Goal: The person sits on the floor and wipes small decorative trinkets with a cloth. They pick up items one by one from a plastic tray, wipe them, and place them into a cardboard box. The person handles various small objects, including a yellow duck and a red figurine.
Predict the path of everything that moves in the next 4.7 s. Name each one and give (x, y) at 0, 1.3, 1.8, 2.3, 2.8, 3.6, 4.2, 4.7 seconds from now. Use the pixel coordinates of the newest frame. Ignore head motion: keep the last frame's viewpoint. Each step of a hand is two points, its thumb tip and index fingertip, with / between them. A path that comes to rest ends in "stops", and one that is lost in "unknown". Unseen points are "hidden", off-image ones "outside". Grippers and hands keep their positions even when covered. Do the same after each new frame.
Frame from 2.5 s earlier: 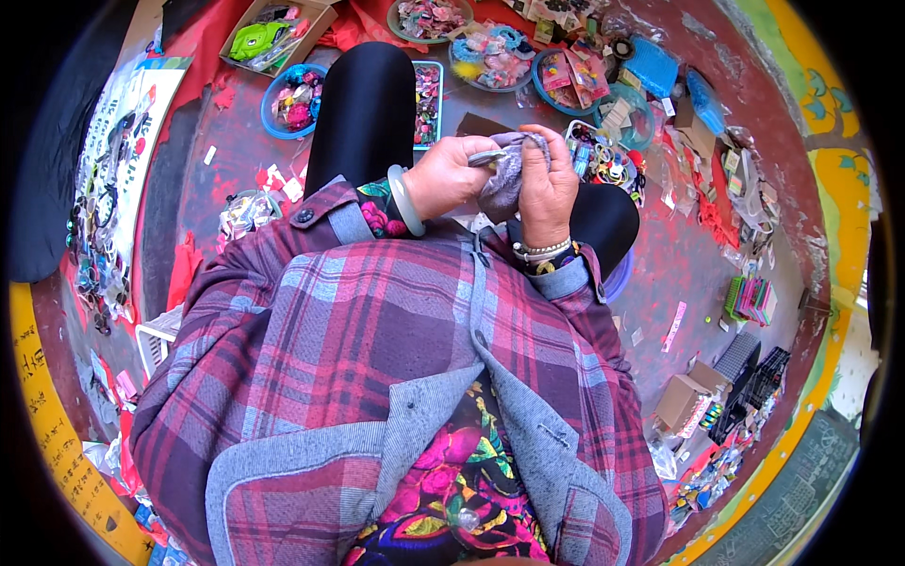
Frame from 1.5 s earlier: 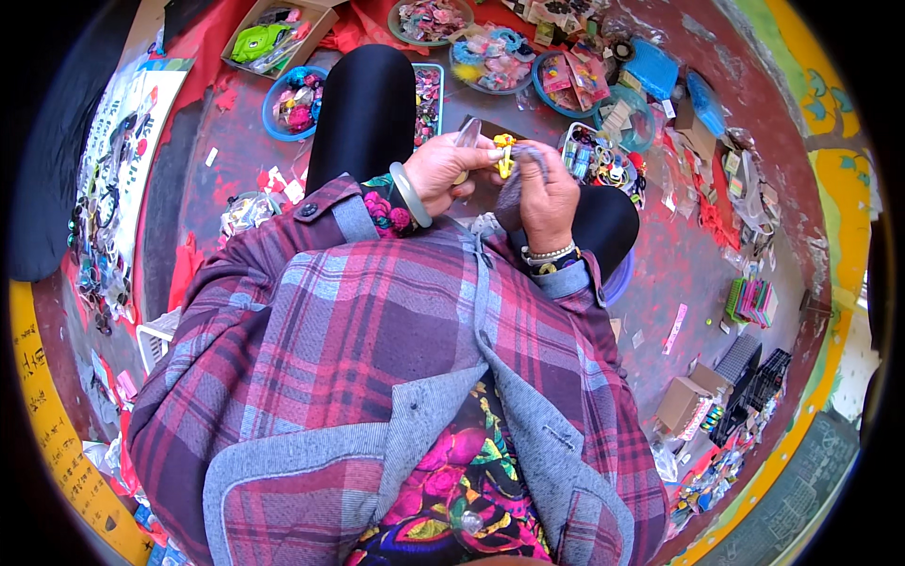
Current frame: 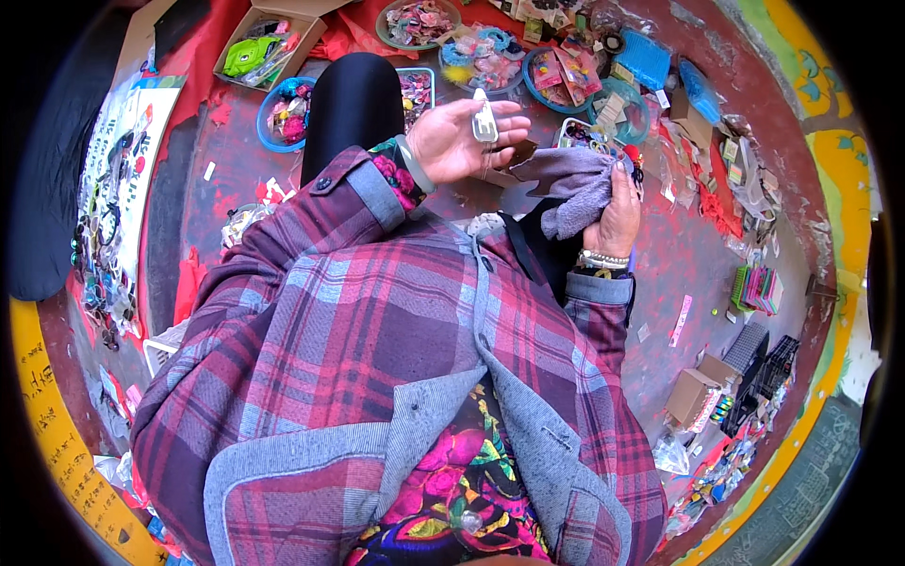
purple cloth: (573, 184) (511, 181) (530, 164) (550, 176) (514, 172) (583, 195) (573, 200) (562, 188)
pale blue oval hair clip: (484, 117) (526, 157) (518, 156) (499, 161) (490, 155) (479, 148) hidden hidden
left hand: (482, 99)/(518, 110) (500, 186)/(500, 196) (503, 170)/(507, 175) (497, 159)/(512, 133) (500, 188)/(507, 181) (478, 140)/(479, 141) (483, 141)/(497, 131) (473, 133)/(486, 139)
right hand: (625, 164)/(610, 156) (521, 172)/(524, 157) (547, 164)/(551, 147) (587, 161)/(579, 144) (515, 169)/(521, 157) (639, 178)/(616, 166) (625, 181)/(607, 171) (607, 170)/(576, 156)

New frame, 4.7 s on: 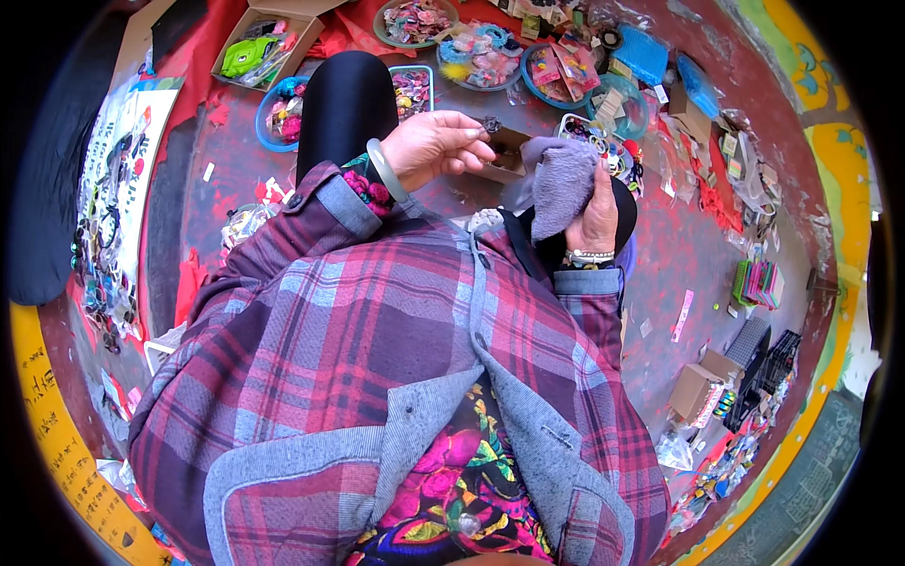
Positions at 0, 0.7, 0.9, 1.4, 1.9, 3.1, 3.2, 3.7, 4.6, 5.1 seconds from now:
purple cloth: (561, 181) (523, 175) (524, 170) (544, 171) (541, 171) (583, 153) (581, 146) (577, 152) (571, 153) (560, 142)
dark flower hairpin: (491, 126) (512, 158) (519, 164) (529, 152) (531, 173) hidden hidden hidden hidden hidden
left hand: (471, 128)/(484, 134) (491, 158)/(504, 184) (495, 165)/(501, 188) (502, 162)/(504, 178) (501, 179)/(499, 190) (379, 127)/(375, 129) (397, 122)/(386, 115) (405, 124)/(409, 110) (393, 99)/(394, 94) (456, 55)/(478, 51)
right hand: (606, 162)/(575, 149) (527, 169)/(531, 150) (541, 162)/(541, 149) (556, 162)/(549, 149) (574, 158)/(565, 150) (636, 145)/(607, 131) (630, 138)/(602, 127) (622, 143)/(595, 133) (608, 139)/(591, 130) (595, 124)/(580, 114)

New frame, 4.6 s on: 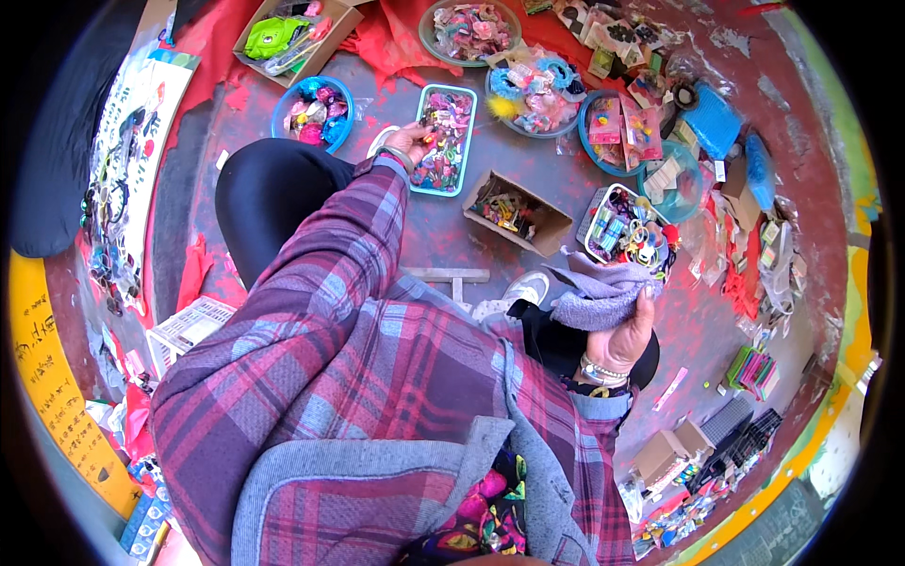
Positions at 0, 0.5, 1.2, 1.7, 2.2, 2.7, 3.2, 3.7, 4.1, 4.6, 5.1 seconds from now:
purple cloth: (602, 293) (595, 287) (511, 379) (507, 362) (516, 361) (512, 355) (544, 322) (550, 321) (585, 337) (608, 312) (611, 323)
brown and white hair clip: hidden hidden (493, 310) (501, 307) (525, 302) (508, 307) (488, 179) hidden hidden hidden hidden
teal and white figurine clip: hidden (520, 143) hidden hidden (467, 322) (467, 331) hidden hidden hidden hidden (521, 278)
red figurine clip: hidden (482, 156) hidden hidden (426, 317) hidden hidden hidden hidden hidden (476, 289)
left hand: (426, 127)/(430, 118) (505, 134)/(534, 128) (484, 312)/(497, 311) (489, 312)/(499, 307) (469, 278)/(462, 309) (484, 304)/(490, 307) (469, 189)/(476, 191) (453, 86)/(455, 87) (417, 211)/(423, 206) (483, 233)/(470, 243) (516, 256)/(543, 288)
right hand: (648, 292)/(634, 269) (640, 281)/(629, 260) (505, 355)/(518, 327) (523, 327)/(523, 312) (554, 325)/(555, 310) (535, 321)/(536, 304) (577, 287)/(578, 268) (590, 283)/(586, 269) (640, 308)/(635, 293) (662, 311)/(654, 281) (659, 340)/(646, 304)

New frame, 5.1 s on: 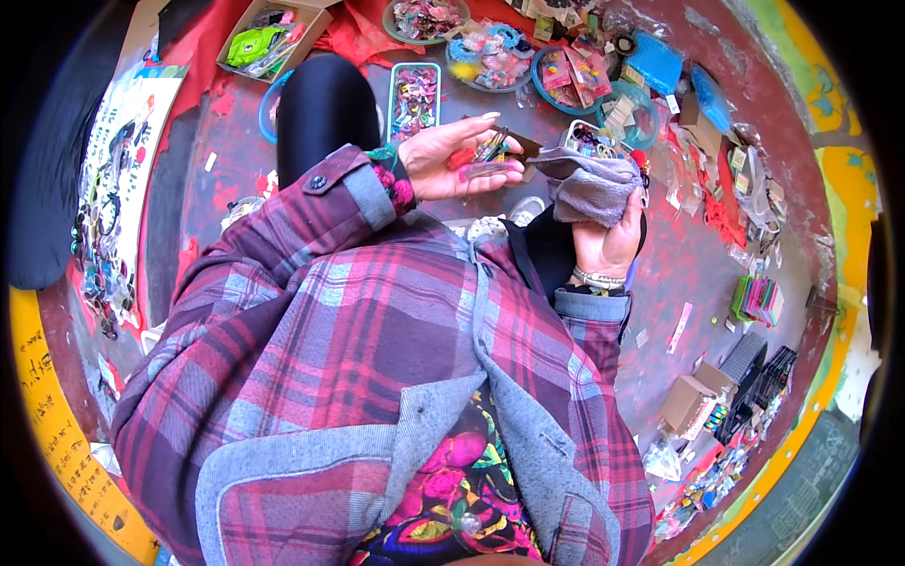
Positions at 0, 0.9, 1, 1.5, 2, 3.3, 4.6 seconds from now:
purple cloth: (593, 187) (490, 202) (500, 202) (512, 206) (497, 192) (591, 211) (570, 207)
pink hair clip: (488, 168) (482, 149) (485, 158) (495, 178) hidden (512, 138) hidden
round yellow hair clip: (491, 147) (458, 142) (462, 146) hidden hidden hidden (496, 182)
teal and white figurine clip: (498, 141) (476, 131) (479, 135) (455, 194) (464, 207) (493, 148) (471, 191)
left hand: (489, 120)/(520, 149) (481, 166)/(478, 124) (483, 170)/(482, 125) (485, 159)/(486, 174) (493, 170)/(494, 180) (502, 126)/(506, 133) (489, 168)/(498, 149)
right hand: (641, 190)/(618, 161) (488, 189)/(502, 145) (497, 191)/(511, 152) (513, 193)/(515, 165) (495, 185)/(503, 149) (615, 191)/(613, 167) (592, 185)/(587, 162)

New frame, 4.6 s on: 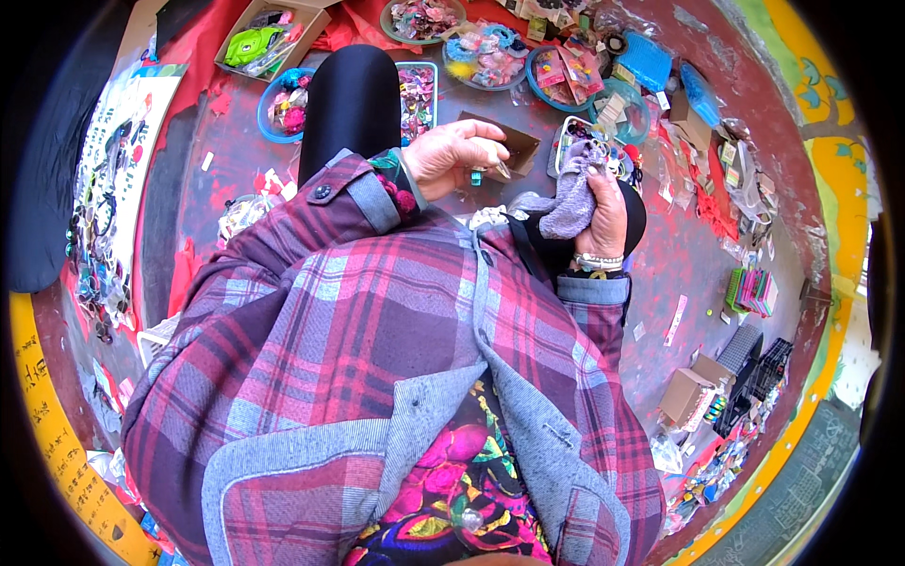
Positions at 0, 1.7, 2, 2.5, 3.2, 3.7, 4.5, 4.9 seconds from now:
purple cloth: (571, 192) (589, 186) (583, 194) (531, 182) (532, 179) (518, 191) (516, 195) (556, 179)
round yellow hair clip: (501, 168) (490, 137) hidden hidden hidden hidden hidden hidden
teal and white figurine clip: (477, 177) (478, 159) (505, 146) (490, 117) (492, 115) (506, 123) (514, 128) (506, 127)
small dark hair clip: hidden hidden hidden (503, 127) (506, 132) (505, 140) (504, 153) (538, 148)
left hand: (494, 154)/(502, 138) (490, 142)/(496, 141) (507, 124)/(512, 132) (489, 83)/(501, 107) (486, 91)/(509, 106) (519, 129)/(522, 131) (519, 126)/(523, 140) (528, 138)/(529, 139)
right hand: (592, 171)/(586, 150) (624, 173)/(611, 157) (621, 179)/(607, 164) (556, 161)/(549, 140) (537, 161)/(551, 138) (526, 166)/(531, 143) (534, 164)/(534, 145) (570, 159)/(585, 141)

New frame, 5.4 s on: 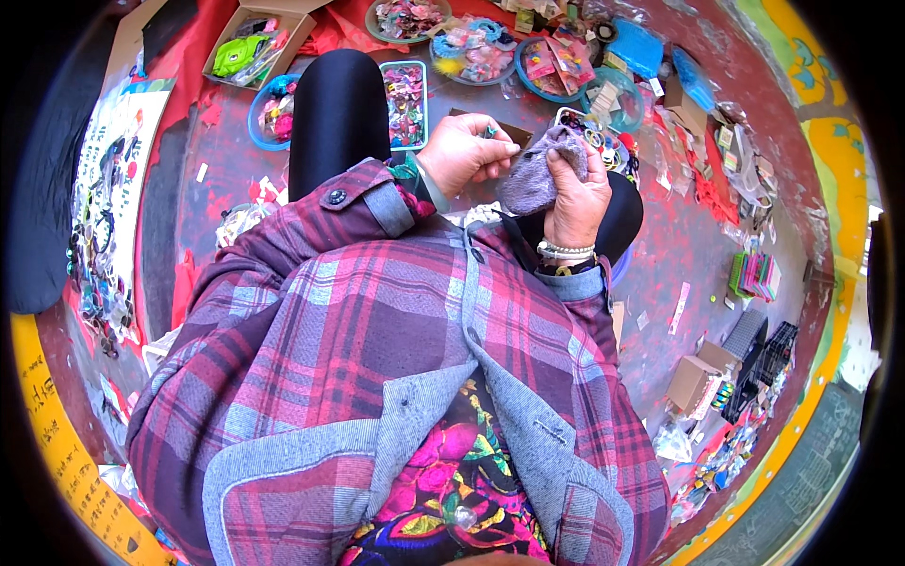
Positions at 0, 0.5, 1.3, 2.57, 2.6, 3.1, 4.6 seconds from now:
purple cloth: (539, 173) (612, 178) (589, 177) (525, 172) (527, 172) (511, 167) (587, 176)
teal and white figurine clip: (491, 133) (501, 138) (516, 147) (514, 165) (514, 166) (507, 129) hidden
red figurine clip: hidden hidden (469, 162) hidden hidden hidden (513, 143)
left hand: (513, 143)/(507, 144) (492, 131)/(487, 134) (506, 138)/(521, 134) (508, 160)/(518, 153) (507, 158)/(518, 150) (496, 135)/(501, 119) (506, 145)/(529, 135)
right hand: (559, 151)/(575, 134) (652, 179)/(642, 154) (626, 166)/(612, 146) (543, 149)/(548, 128) (545, 148)/(548, 129) (533, 146)/(533, 126) (633, 171)/(618, 148)

